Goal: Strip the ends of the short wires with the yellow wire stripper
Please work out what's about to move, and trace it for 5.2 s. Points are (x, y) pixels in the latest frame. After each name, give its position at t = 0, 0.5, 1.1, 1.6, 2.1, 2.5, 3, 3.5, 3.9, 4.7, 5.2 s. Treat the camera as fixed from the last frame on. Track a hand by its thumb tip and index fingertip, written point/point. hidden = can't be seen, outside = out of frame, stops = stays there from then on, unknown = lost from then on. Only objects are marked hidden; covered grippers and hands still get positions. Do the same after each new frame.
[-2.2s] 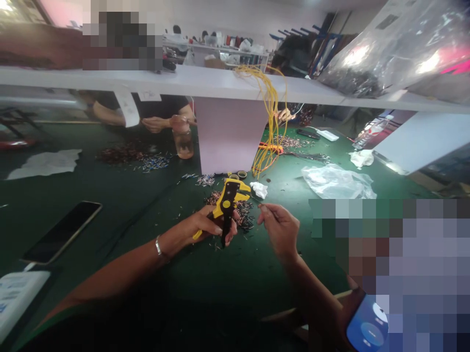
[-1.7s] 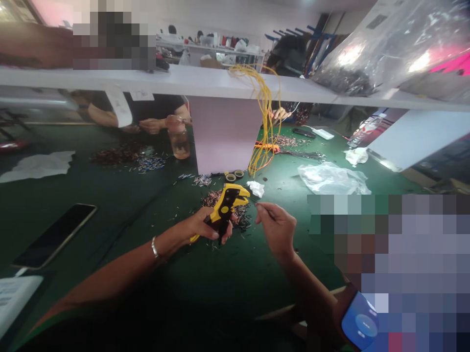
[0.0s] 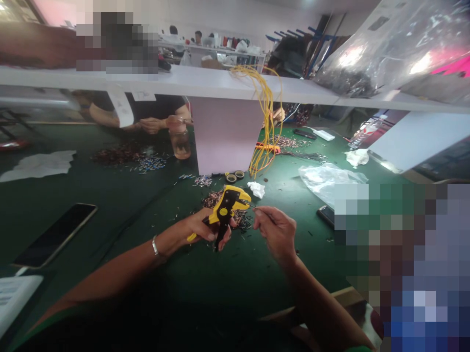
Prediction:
yellow and black wire stripper: (222, 211) (222, 212) (222, 211) (222, 210) (221, 210) (219, 207) (222, 209) (221, 206) (217, 200) (214, 200) (219, 205)
short black wire: (254, 208) (254, 207) (254, 207) (253, 209) (254, 208) (252, 209) (240, 219) (245, 216) (241, 220) (255, 208) (248, 213)
left hand: (212, 241)/(234, 227) (212, 241)/(234, 228) (211, 241)/(233, 229) (210, 240)/(233, 228) (209, 239)/(231, 227) (209, 237)/(231, 223) (213, 239)/(233, 224) (210, 237)/(230, 221) (211, 229)/(226, 216) (210, 231)/(224, 215) (215, 237)/(229, 221)
right hand: (258, 211)/(252, 212) (258, 211)/(253, 212) (257, 211)/(253, 212) (256, 213)/(253, 212) (258, 213)/(254, 212) (255, 215)/(251, 213) (245, 223)/(238, 221) (250, 221)/(242, 220) (245, 223)/(239, 225) (261, 214)/(254, 215) (252, 218)/(244, 218)

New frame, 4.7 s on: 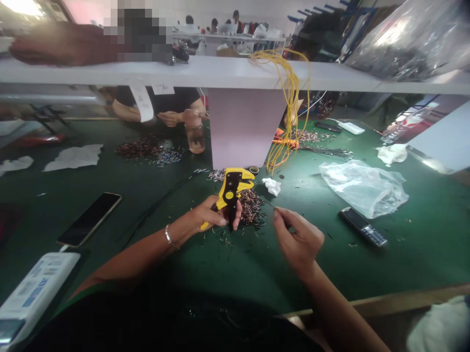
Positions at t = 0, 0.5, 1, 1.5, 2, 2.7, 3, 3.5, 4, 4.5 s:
yellow and black wire stripper: (229, 195) (234, 200) (236, 202) (235, 201) (237, 202) (237, 202) (236, 199) (236, 205) stops
short black wire: (272, 205) (265, 211) (259, 216) (256, 216) (257, 216) (257, 216) (269, 207) stops
left hand: (225, 226)/(239, 211) (230, 232)/(245, 217) (236, 233)/(245, 215) (234, 227)/(242, 214) (237, 224)/(239, 218) (237, 219)/(233, 217) (230, 225)/(241, 217) (224, 233)/(241, 226) stops
right hand: (279, 212)/(270, 212) (269, 216)/(260, 216) (262, 221)/(255, 220) (260, 220)/(254, 223) (261, 219)/(254, 223) (260, 219)/(254, 222) (268, 210)/(264, 212) (271, 210)/(268, 211) stops

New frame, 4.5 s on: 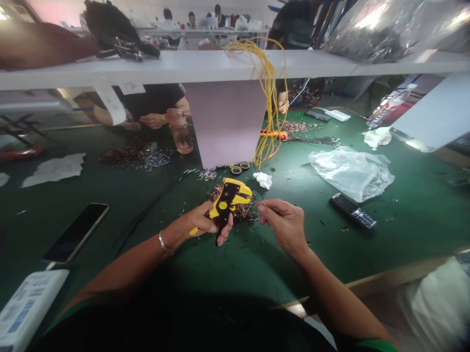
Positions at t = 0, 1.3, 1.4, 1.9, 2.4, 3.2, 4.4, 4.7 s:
yellow and black wire stripper: (222, 205) (223, 204) (222, 205) (223, 205) (223, 205) (224, 204) (222, 195) (225, 200)
short black wire: (256, 202) (259, 203) (258, 201) (258, 202) (257, 202) (258, 202) (239, 218) (240, 217)
left hand: (217, 233)/(230, 226) (220, 231)/(228, 225) (220, 232)/(229, 225) (219, 233)/(230, 225) (221, 232)/(228, 226) (226, 230)/(227, 225) (229, 217)/(229, 210) (230, 223)/(230, 215)
right hand: (259, 208)/(257, 209) (261, 206)/(259, 208) (261, 206)/(259, 208) (261, 206)/(259, 209) (261, 206)/(259, 209) (261, 205)/(258, 208) (241, 221)/(239, 228) (242, 221)/(241, 227)

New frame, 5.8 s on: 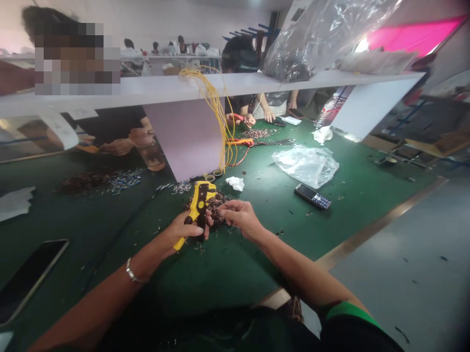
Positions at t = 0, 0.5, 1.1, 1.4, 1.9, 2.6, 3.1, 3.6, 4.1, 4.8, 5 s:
yellow and black wire stripper: (200, 206) (209, 213) (211, 213) (203, 207) (179, 199) (154, 211) (137, 207) (131, 210) (165, 208) (182, 214) (183, 213)
left hand: (202, 232)/(210, 216) (205, 245)/(215, 227) (206, 248)/(217, 231) (199, 239)/(214, 217) (179, 228)/(192, 204) (155, 238)/(167, 214) (137, 239)/(149, 212) (133, 245)/(146, 216) (161, 240)/(177, 215) (174, 244)/(191, 228) (177, 241)/(192, 223)
right hand: (219, 211)/(219, 212) (215, 217)/(216, 216) (215, 218)/(217, 217) (222, 211)/(222, 208) (231, 206)/(227, 209) (207, 224)/(203, 227) (191, 238)/(192, 240) (172, 238)/(172, 239) (207, 217)/(209, 220) (227, 204)/(221, 203) (225, 208)/(221, 206)

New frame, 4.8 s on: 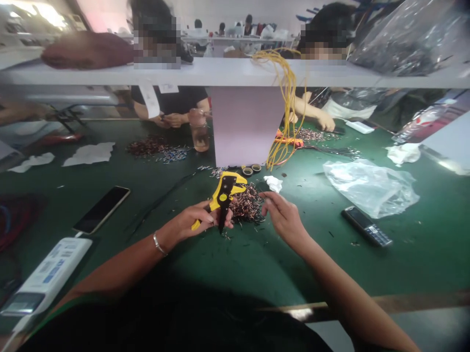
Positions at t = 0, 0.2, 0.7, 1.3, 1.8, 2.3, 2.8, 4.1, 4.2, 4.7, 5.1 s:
yellow and black wire stripper: (222, 197) (223, 196) (230, 195) (226, 200) (231, 206) (234, 209) (235, 207) (237, 210) (233, 205) (231, 208) (230, 209)
short black wire: (260, 198) (261, 201) (262, 204) (257, 207) (254, 210) (248, 214) (247, 215) (248, 215) (245, 213) (256, 203) (256, 205)
left hand: (211, 221)/(227, 212) (214, 220)/(230, 208) (221, 210)/(239, 204) (222, 227)/(239, 209) (225, 234)/(242, 214) (230, 235)/(242, 220) (226, 232)/(238, 221) (230, 224)/(229, 222) (231, 226)/(232, 221) (224, 231)/(237, 227) (224, 232)/(237, 229)
right hand: (268, 201)/(260, 197) (264, 204)/(260, 201) (267, 207)/(262, 210) (261, 211)/(257, 214) (258, 213)/(251, 213) (254, 218)/(245, 218) (252, 219)/(244, 222) (250, 219)/(244, 223) (251, 217)/(244, 220) (261, 208)/(257, 212) (260, 211)/(256, 215)

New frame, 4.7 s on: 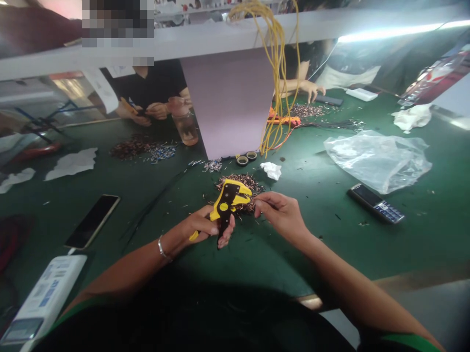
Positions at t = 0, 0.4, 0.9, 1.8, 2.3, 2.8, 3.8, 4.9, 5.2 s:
yellow and black wire stripper: (223, 207) (223, 208) (222, 208) (222, 211) (222, 210) (223, 213) (227, 216) (212, 190) (212, 189)
left hand: (218, 234)/(233, 227) (218, 236)/(233, 229) (221, 234)/(228, 231) (222, 237)/(226, 233) (223, 239)/(225, 236) (226, 241)/(226, 239) (226, 246)/(232, 240) (204, 222)/(226, 209) (207, 220)/(227, 205)
right hand: (258, 202)/(254, 207) (256, 205)/(253, 211) (256, 205)/(252, 209) (254, 206)/(253, 209) (250, 208)/(248, 203) (230, 229)/(232, 228) (211, 228)/(205, 211) (253, 209)/(252, 209) (245, 216)/(244, 218)

